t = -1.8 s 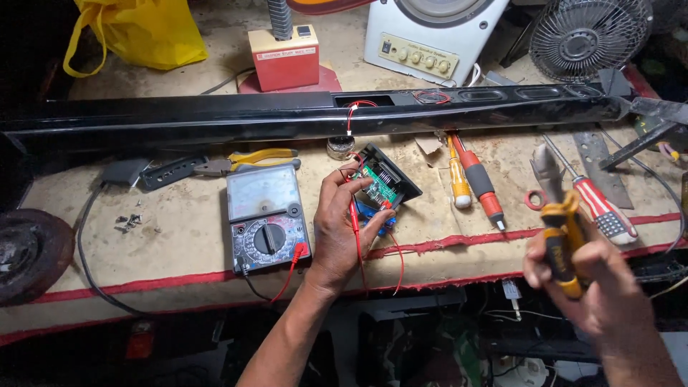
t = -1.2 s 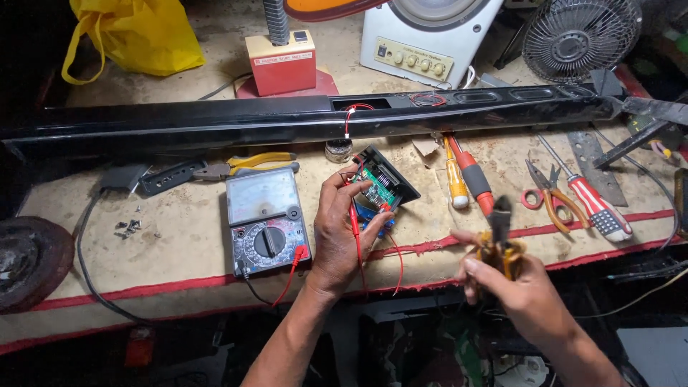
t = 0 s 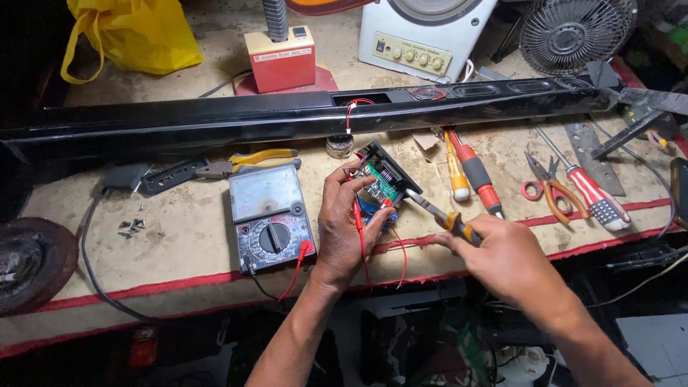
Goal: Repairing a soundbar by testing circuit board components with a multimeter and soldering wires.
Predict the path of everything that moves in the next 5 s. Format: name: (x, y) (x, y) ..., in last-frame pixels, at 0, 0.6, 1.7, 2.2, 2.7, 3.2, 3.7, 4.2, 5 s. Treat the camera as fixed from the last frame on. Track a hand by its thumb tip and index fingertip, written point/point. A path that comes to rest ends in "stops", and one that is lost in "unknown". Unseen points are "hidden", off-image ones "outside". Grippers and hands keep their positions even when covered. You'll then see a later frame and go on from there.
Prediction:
yellow and black cutting pliers: (449, 219) (449, 223) (436, 208) (434, 208) (434, 210) (434, 212) (438, 220) (462, 237) (434, 211)
right hand: (450, 241)/(463, 250) (449, 246)/(441, 208) (445, 235)/(454, 225) (444, 232)/(453, 220) (446, 234)/(456, 229) (442, 239)/(455, 233) (437, 244)/(454, 243) (492, 257)/(487, 258) (443, 242)/(452, 229)

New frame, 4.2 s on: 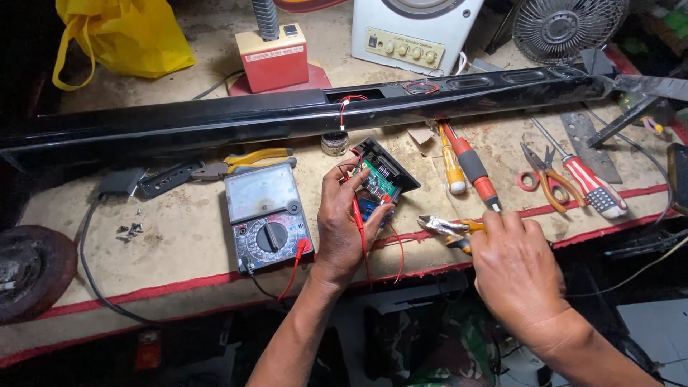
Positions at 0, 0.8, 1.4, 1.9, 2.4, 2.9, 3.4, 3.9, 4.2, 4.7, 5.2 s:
yellow and black cutting pliers: (460, 230) (432, 205) stops
right hand: (491, 250)/(486, 250) (441, 235)/(450, 223) (446, 234)/(449, 220) (439, 232)/(449, 221) (438, 228)/(452, 223) (436, 225)/(450, 222) (434, 233)/(446, 223) (438, 232)/(452, 221) (438, 231)/(452, 222) (437, 231)/(450, 220) (444, 224)/(454, 220)

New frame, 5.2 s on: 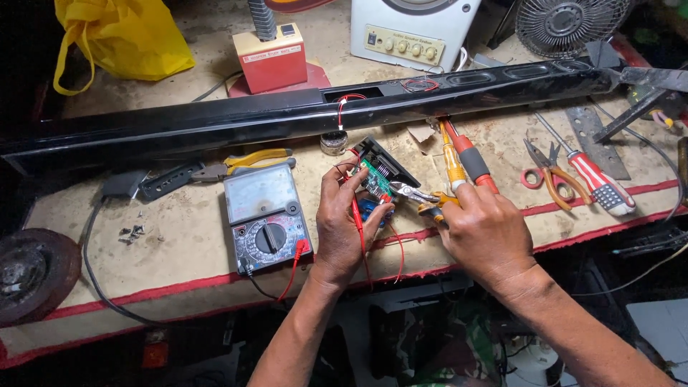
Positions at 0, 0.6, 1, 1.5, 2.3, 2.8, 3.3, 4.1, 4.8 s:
yellow and black cutting pliers: (432, 202) (438, 204) (472, 210) (446, 230) (435, 218) (429, 203) (430, 204) (429, 207) (483, 179)
right hand: (445, 222)/(455, 218) (445, 227)/(457, 221) (473, 209)/(453, 230) (456, 243)/(443, 257) (439, 250)/(429, 246) (444, 235)/(445, 219) (445, 235)/(448, 221) (433, 231)/(451, 225) (466, 197)/(487, 204)

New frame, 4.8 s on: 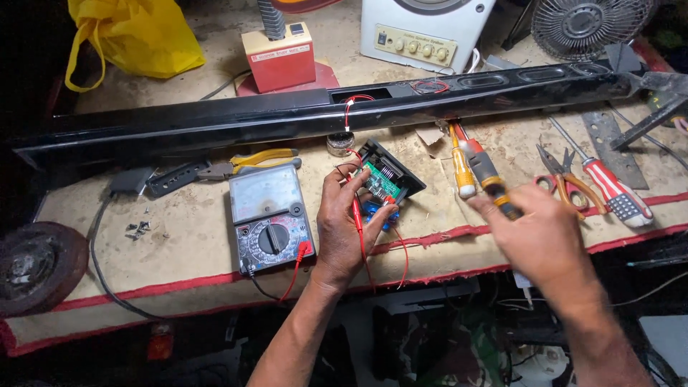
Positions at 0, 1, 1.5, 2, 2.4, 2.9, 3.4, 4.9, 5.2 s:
green circuit board module with black panel: (387, 176) (386, 180) (387, 181) (386, 181) (386, 181) (386, 181) (385, 179) (386, 191) (383, 190)
yellow and black cutting pliers: (492, 186) (509, 167) stops
red multimeter test probe: (357, 213) (351, 214) (353, 214) (352, 214) (351, 213) (351, 214) (350, 214) (361, 240) (347, 243)
left hand: (394, 205)/(369, 168) (381, 203)/(371, 164) (375, 199)/(370, 166) (375, 200)/(368, 164) (375, 202)/(367, 162) (375, 202)/(367, 162) (376, 201)/(364, 162) (380, 216)/(361, 176) (363, 235)/(362, 206)
right hand: (473, 204)/(496, 212) (407, 215)/(416, 180) (407, 216)/(416, 186) (409, 215)/(414, 186) (415, 212)/(413, 186) (413, 212)/(414, 186) (414, 212)/(414, 185) (407, 222)/(417, 190) (445, 205)/(445, 202)

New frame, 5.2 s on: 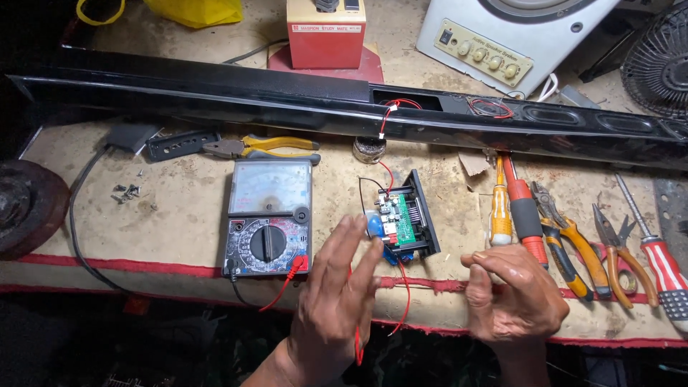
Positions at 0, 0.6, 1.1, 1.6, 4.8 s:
red and black desoldering pump: (525, 218) (525, 218) (524, 219) (610, 272) hidden
left hand: (371, 275)/(380, 243) (358, 379)/(361, 373) (328, 384)/(343, 374) outside/(370, 356) unknown
right hand: (476, 262)/(477, 259) outside (528, 263)/(547, 242) (670, 358)/(625, 340) (431, 143)/(431, 129)

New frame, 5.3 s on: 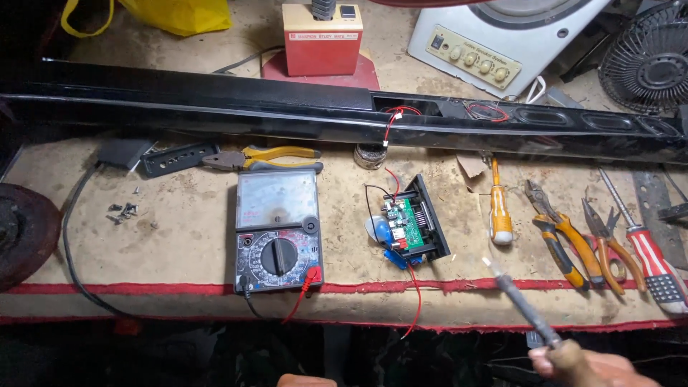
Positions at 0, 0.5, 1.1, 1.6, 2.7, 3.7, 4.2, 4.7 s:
red and black desoldering pump: hidden hidden (376, 308) (261, 283) (286, 287) (310, 286) (275, 251) (415, 140)
wooden-handled soldering iron: (548, 336) (482, 330) (482, 320) (485, 326) (484, 314) (477, 356) (492, 344) (510, 329)
grey analog multimeter: (278, 230) (278, 230) (278, 230) (278, 230) (254, 216) stops
right hand: (553, 337)/(538, 357) (482, 359)/(517, 339) (474, 348)/(509, 327) (485, 329)/(488, 331) (489, 327)/(512, 310) (448, 366)/(436, 378) unknown

